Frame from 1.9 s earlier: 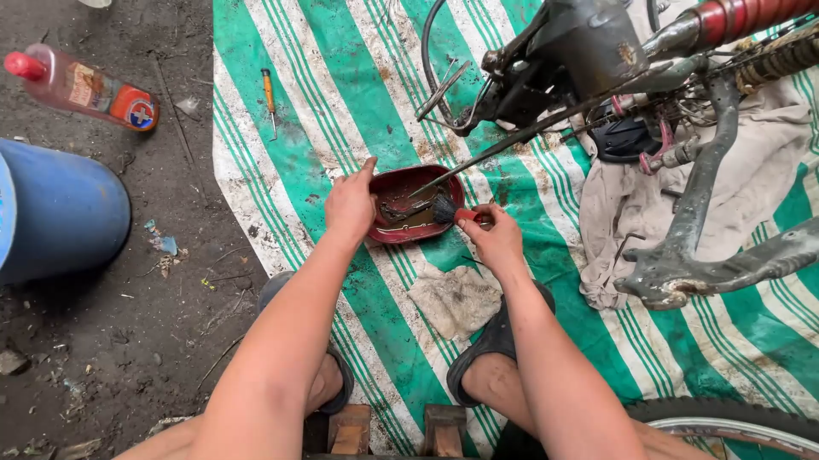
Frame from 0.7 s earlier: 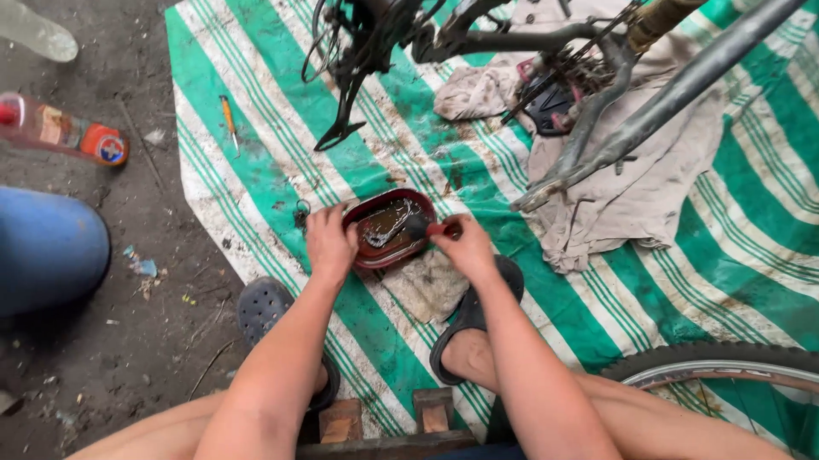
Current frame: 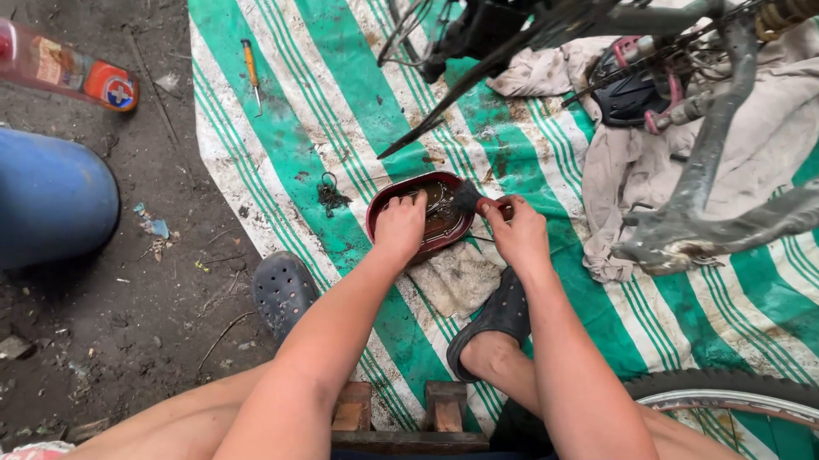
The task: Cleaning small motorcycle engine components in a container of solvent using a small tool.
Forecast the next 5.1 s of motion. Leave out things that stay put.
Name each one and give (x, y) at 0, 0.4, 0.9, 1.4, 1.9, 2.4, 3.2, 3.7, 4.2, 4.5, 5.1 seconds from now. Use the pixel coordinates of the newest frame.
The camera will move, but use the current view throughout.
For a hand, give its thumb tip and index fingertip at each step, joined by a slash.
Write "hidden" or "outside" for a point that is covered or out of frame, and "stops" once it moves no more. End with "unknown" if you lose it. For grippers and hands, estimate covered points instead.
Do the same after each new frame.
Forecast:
red-handled brush with black bristles: (480, 203) (459, 197) (461, 199) (461, 201) (455, 198) (455, 199) (427, 218) (457, 203) (448, 192) (438, 200) (438, 207)
dark greasy metal chain: (434, 211) (423, 211) (424, 211) (418, 216) (416, 217) (416, 219) (406, 219) stops
left hand: (415, 215)/(420, 195) (403, 215)/(409, 196) (399, 215)/(402, 201) (404, 223)/(391, 197) (395, 224)/(383, 204) (395, 225)/(385, 203) (393, 227)/(384, 205) (374, 223)/(366, 202) (383, 225)/(375, 203) (385, 225)/(376, 202) (382, 223)/(368, 197)
right hand: (488, 208)/(498, 207) (458, 205)/(474, 199) (459, 204)/(469, 195) (457, 208)/(467, 197) (450, 208)/(462, 196) (449, 208)/(458, 199) (428, 227)/(432, 213) (455, 211)/(464, 201) (445, 199)/(455, 190) (433, 214)/(444, 203) (437, 218)/(443, 205)

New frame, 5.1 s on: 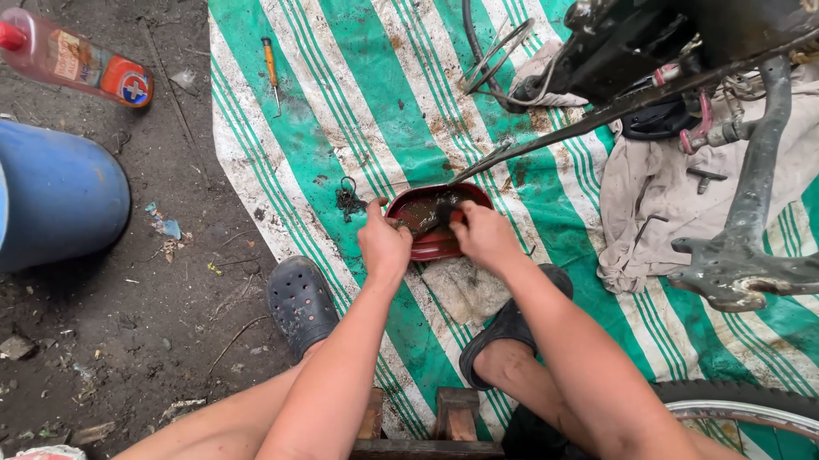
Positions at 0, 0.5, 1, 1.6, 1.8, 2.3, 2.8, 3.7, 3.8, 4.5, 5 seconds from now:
red-handled brush with black bristles: (454, 215) (466, 203) (442, 222) (445, 222) (461, 207) (462, 205) (452, 221) (461, 212) (470, 207) (468, 216) (479, 223)
right hand: (453, 226)/(458, 212) (467, 211)/(470, 200) (440, 230)/(444, 223) (441, 233)/(447, 227) (455, 220)/(459, 208) (455, 217)/(461, 209) (446, 231)/(452, 219) (455, 222)/(460, 212) (473, 211)/(475, 202) (465, 224)/(468, 216) (478, 225)/(480, 219)

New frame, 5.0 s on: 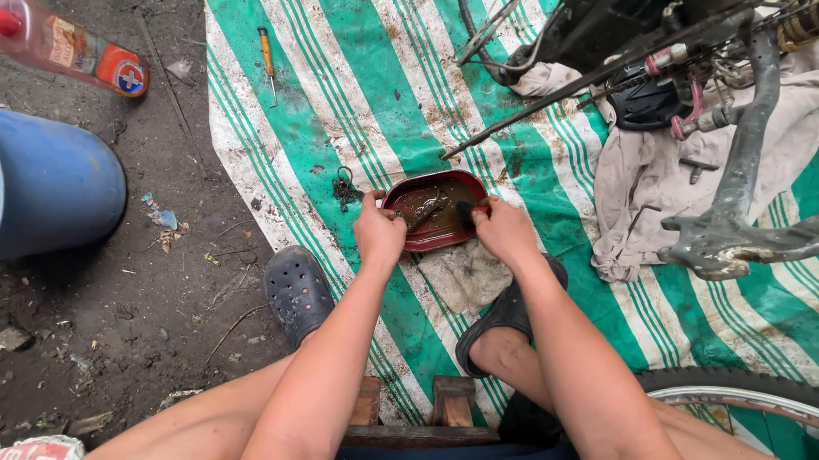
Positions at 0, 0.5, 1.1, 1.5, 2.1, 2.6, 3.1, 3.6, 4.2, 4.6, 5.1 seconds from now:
red-handled brush with black bristles: (477, 211) (464, 218) (471, 211) (467, 215) (469, 216) (474, 212) (469, 198) (441, 208) (460, 205) (452, 196) (458, 207)
left hand: (396, 222)/(384, 197) (398, 240)/(385, 211) (416, 232)/(403, 200) (420, 233)/(405, 198) (405, 228)/(402, 200) (396, 223)/(385, 210) stops
right hand: (476, 213)/(478, 208) (466, 231)/(476, 212) (456, 207)/(461, 207) (457, 206)/(462, 211) (467, 215)/(476, 222) (471, 223)/(485, 213) (466, 209)/(479, 201) (437, 223)/(445, 213) (452, 221)/(466, 212) (447, 208)/(459, 197) (451, 215)/(463, 206)

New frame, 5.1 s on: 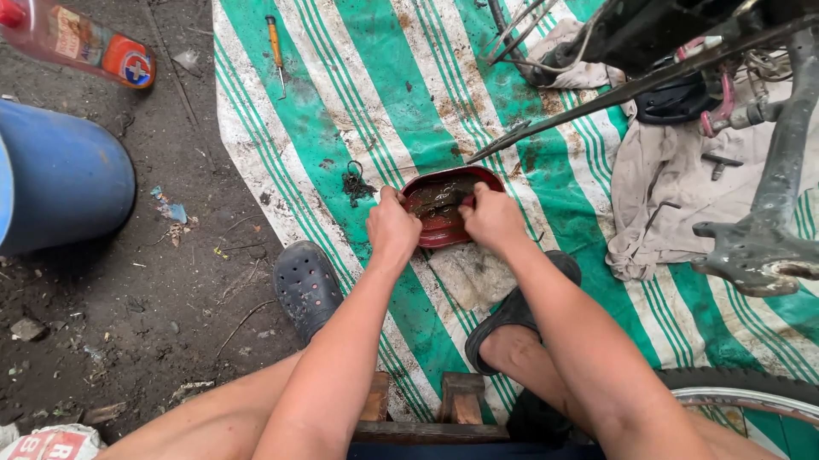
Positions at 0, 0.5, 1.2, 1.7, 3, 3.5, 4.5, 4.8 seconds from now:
red-handled brush with black bristles: (470, 201) (476, 193) (436, 200) (461, 194) (441, 191) (461, 189) stops
dark greasy metal chain: (439, 206) (438, 202) (417, 203) (432, 205) (418, 202) (431, 201) stops
right hand: (462, 208)/(475, 200) (467, 206)/(482, 200) (436, 211)/(445, 199) (458, 207)/(467, 195) (449, 202)/(452, 188) (469, 206)/(468, 192) (476, 200)/(466, 198) (480, 204)/(472, 201)

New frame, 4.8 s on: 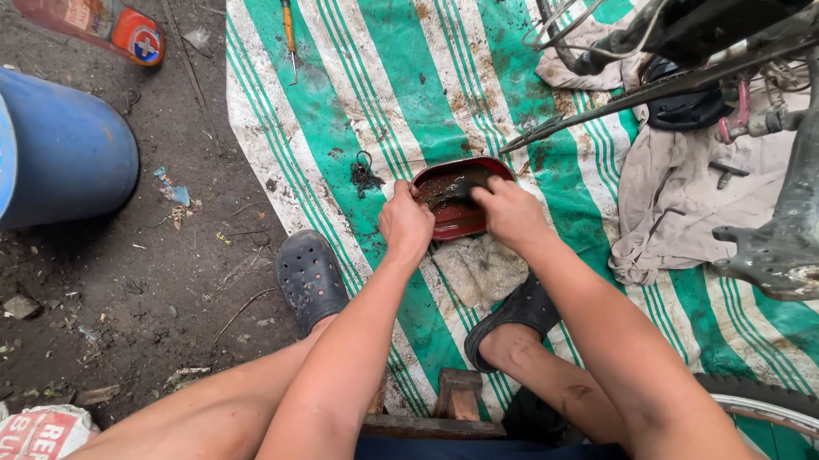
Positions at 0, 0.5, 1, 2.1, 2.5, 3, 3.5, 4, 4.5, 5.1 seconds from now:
red-handled brush with black bristles: (473, 189) (479, 186) (462, 195) (457, 204) (463, 194) (479, 196) (458, 194) (473, 189) (486, 186) (471, 194)
right hand: (488, 201)/(480, 199) (475, 199)/(486, 185) (461, 210)/(467, 195) (455, 213)/(465, 200) (457, 207)/(468, 195) (474, 206)/(481, 193) (458, 215)/(460, 204) (472, 202)/(479, 186) (483, 198)/(491, 188) (470, 211)/(478, 196)

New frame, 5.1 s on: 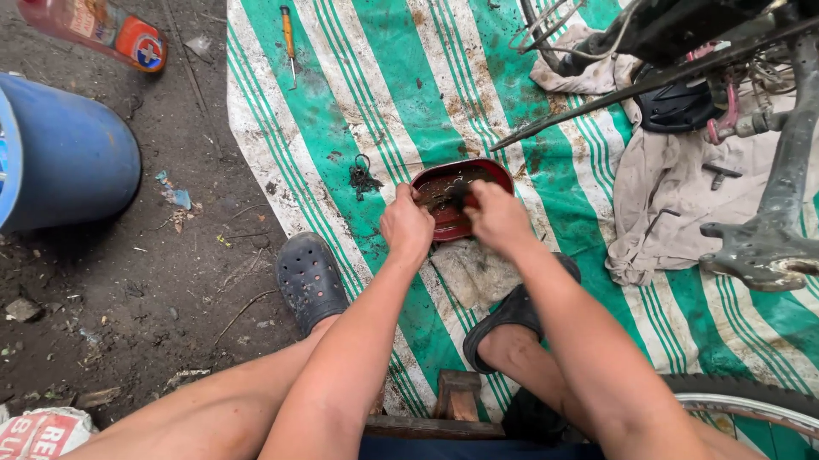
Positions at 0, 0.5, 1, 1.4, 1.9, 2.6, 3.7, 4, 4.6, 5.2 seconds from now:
red-handled brush with black bristles: (467, 197) (460, 192) (488, 187) (470, 189) (463, 185) (487, 200) (492, 174) (492, 175) (488, 179) (484, 190)
dark greasy metal chain: (438, 199) (435, 200) (443, 201) (440, 196) (436, 195) (444, 199) (465, 187) (466, 188) (454, 195) (448, 203)
left hand: (421, 210)/(416, 201) (421, 211)/(416, 203) (420, 212)/(415, 204) (421, 210)/(417, 202) (421, 210)/(417, 201) (417, 210)/(409, 201) (464, 194)/(467, 158) (460, 196)/(461, 174) (430, 202)/(423, 172) (420, 213)/(407, 193)
right hand: (466, 213)/(474, 198) (462, 214)/(467, 202) (489, 201)/(493, 190) (468, 203)/(475, 189) (468, 203)/(469, 189) (483, 211)/(492, 201) (477, 193)/(478, 188) (476, 192)/(480, 185) (480, 189)/(483, 164) (481, 189)/(491, 188)

